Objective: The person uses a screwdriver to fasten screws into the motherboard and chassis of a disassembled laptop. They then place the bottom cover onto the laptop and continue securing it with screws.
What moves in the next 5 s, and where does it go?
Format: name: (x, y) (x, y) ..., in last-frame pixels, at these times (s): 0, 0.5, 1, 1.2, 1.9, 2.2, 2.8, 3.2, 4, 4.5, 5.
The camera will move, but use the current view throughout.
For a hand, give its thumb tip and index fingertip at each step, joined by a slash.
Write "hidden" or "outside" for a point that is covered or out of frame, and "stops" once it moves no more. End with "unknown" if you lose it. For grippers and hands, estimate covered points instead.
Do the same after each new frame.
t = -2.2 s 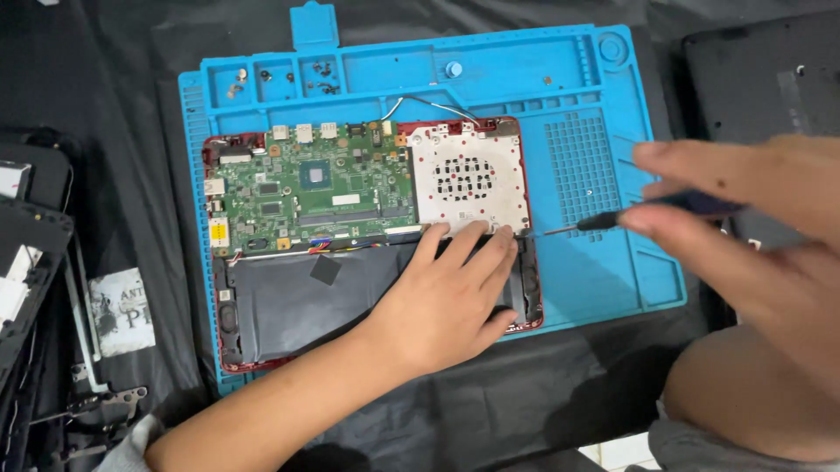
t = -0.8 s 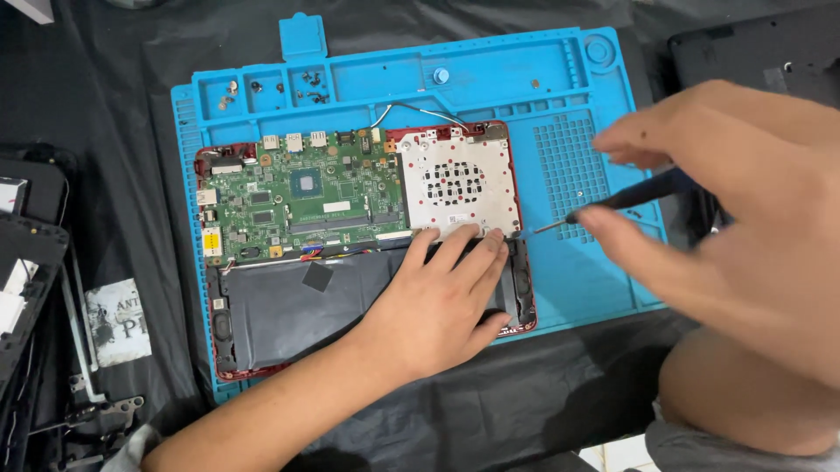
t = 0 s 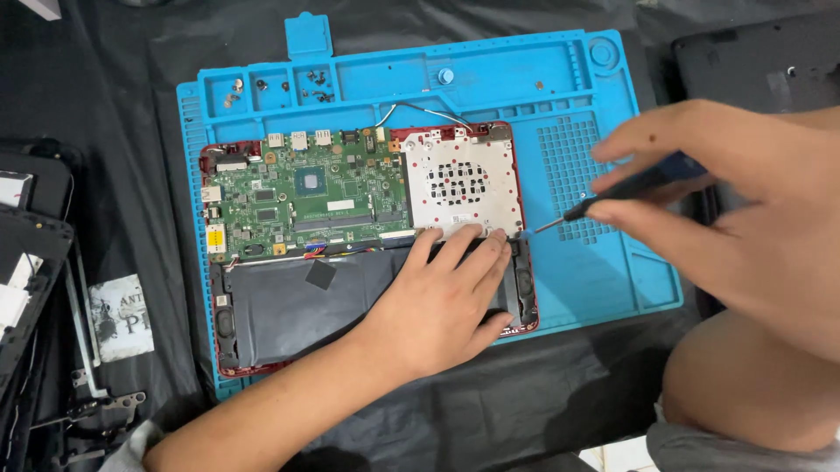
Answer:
black screwdriver with blue cap: (608, 197) (592, 206) (608, 231) (604, 203) (605, 205) (592, 203) (584, 203) (725, 308) (654, 375) (651, 380) (671, 374)
left hand: (502, 323)/(498, 248) (502, 324)/(498, 249) (503, 322)/(497, 250) (502, 325)/(496, 249) (501, 323)/(496, 247) (501, 322)/(498, 248) (508, 328)/(502, 254) (525, 286)/(506, 255) (575, 219)/(568, 216) (569, 217)/(566, 213) (579, 237)/(578, 234)
right hand: (602, 214)/(611, 154) (603, 208)/(581, 153) (633, 223)/(619, 197) (625, 203)/(618, 185) (627, 208)/(631, 196) (591, 196)/(598, 172) (577, 215)/(588, 184) (802, 336)/outside (714, 436)/(704, 400) (720, 442)/(703, 403) (752, 398)/(720, 385)

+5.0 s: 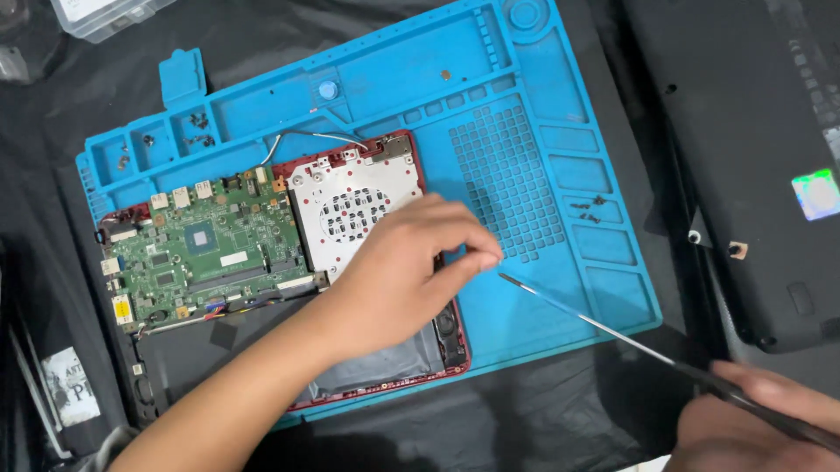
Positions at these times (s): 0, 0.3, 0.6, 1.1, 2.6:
black screwdriver with blue cap: (682, 367) (704, 365) (703, 364) (702, 364) (696, 367)
left hand: (483, 265)/(484, 260) (490, 271)/(499, 271) (494, 271)/(499, 270) (494, 268)/(499, 267) (492, 273)/(500, 278)
right hand: (782, 399)/(746, 379) (789, 370)/(766, 365) unknown

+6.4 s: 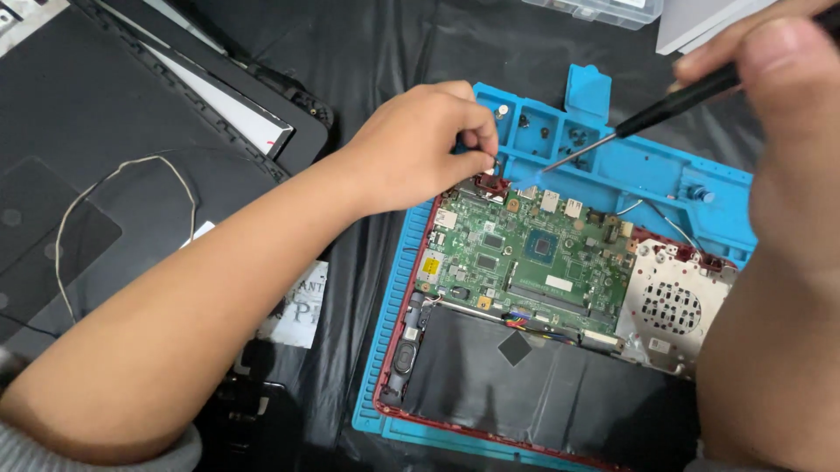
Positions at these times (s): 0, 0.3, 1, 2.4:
black screwdriver with blue cap: hidden (661, 104) (649, 102) (638, 134)

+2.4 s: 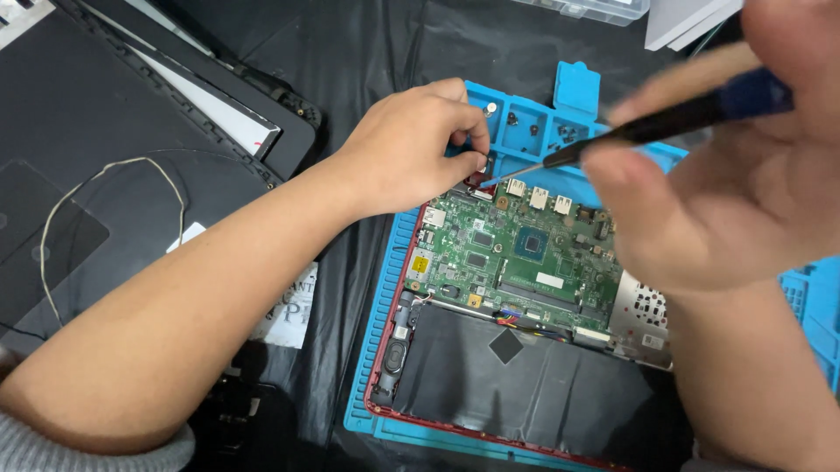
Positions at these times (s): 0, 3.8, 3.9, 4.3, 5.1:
black screwdriver with blue cap: (633, 134) hidden hidden hidden (782, 455)
left hand: (478, 165)/(472, 154) (469, 201)/(445, 172) (465, 202)/(440, 173) (468, 191)/(446, 158) (489, 218)/(494, 186)

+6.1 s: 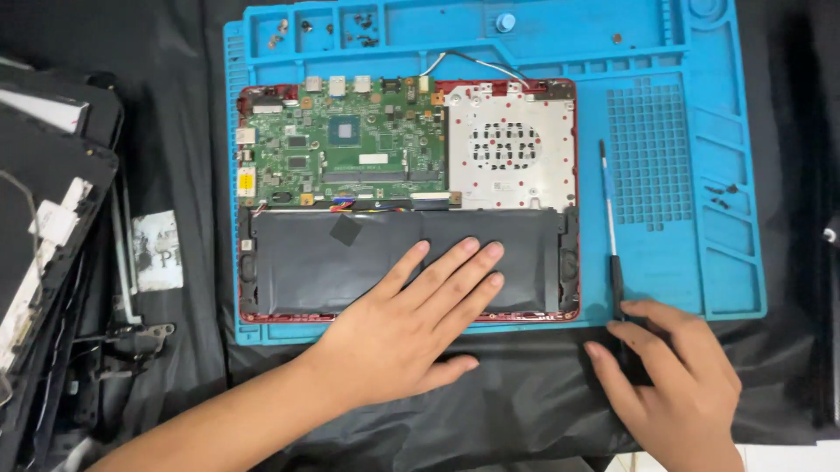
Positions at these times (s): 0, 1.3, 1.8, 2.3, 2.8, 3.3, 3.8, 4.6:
black screwdriver with blue cap: (614, 262) (610, 284) stops
black laptop bottom cover: outside outside outside (549, 164) (462, 175) (432, 182) (405, 188) (397, 199)
right hand: (596, 340)/(617, 321) outside outside (609, 372)/(660, 253) (552, 344)/(494, 245) (537, 335)/(480, 236) (523, 316)/(482, 219) (509, 317)/(482, 223)

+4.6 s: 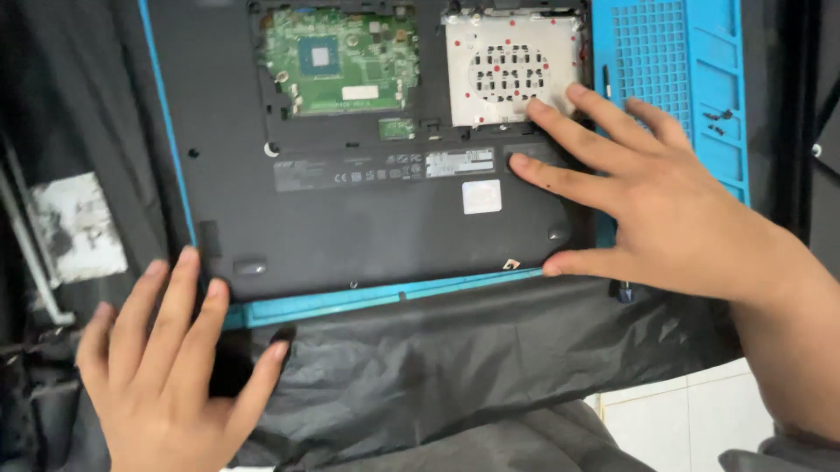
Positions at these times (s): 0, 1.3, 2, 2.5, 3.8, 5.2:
red laptop chassis with motherboard: (387, 138) (387, 138) (387, 138) (387, 138) (394, 83) (406, 46)
black laptop bottom cover: (387, 142) (395, 113) (392, 104) (378, 110) (396, 93) (411, 64)
left hand: (273, 343)/(217, 288) (345, 91)/outside (241, 64)/outside (262, 105)/outside outside (0, 77)/outside
right hand: (549, 269)/(523, 164) (342, 124)/outside (238, 44)/outside (239, 79)/outside outside unknown

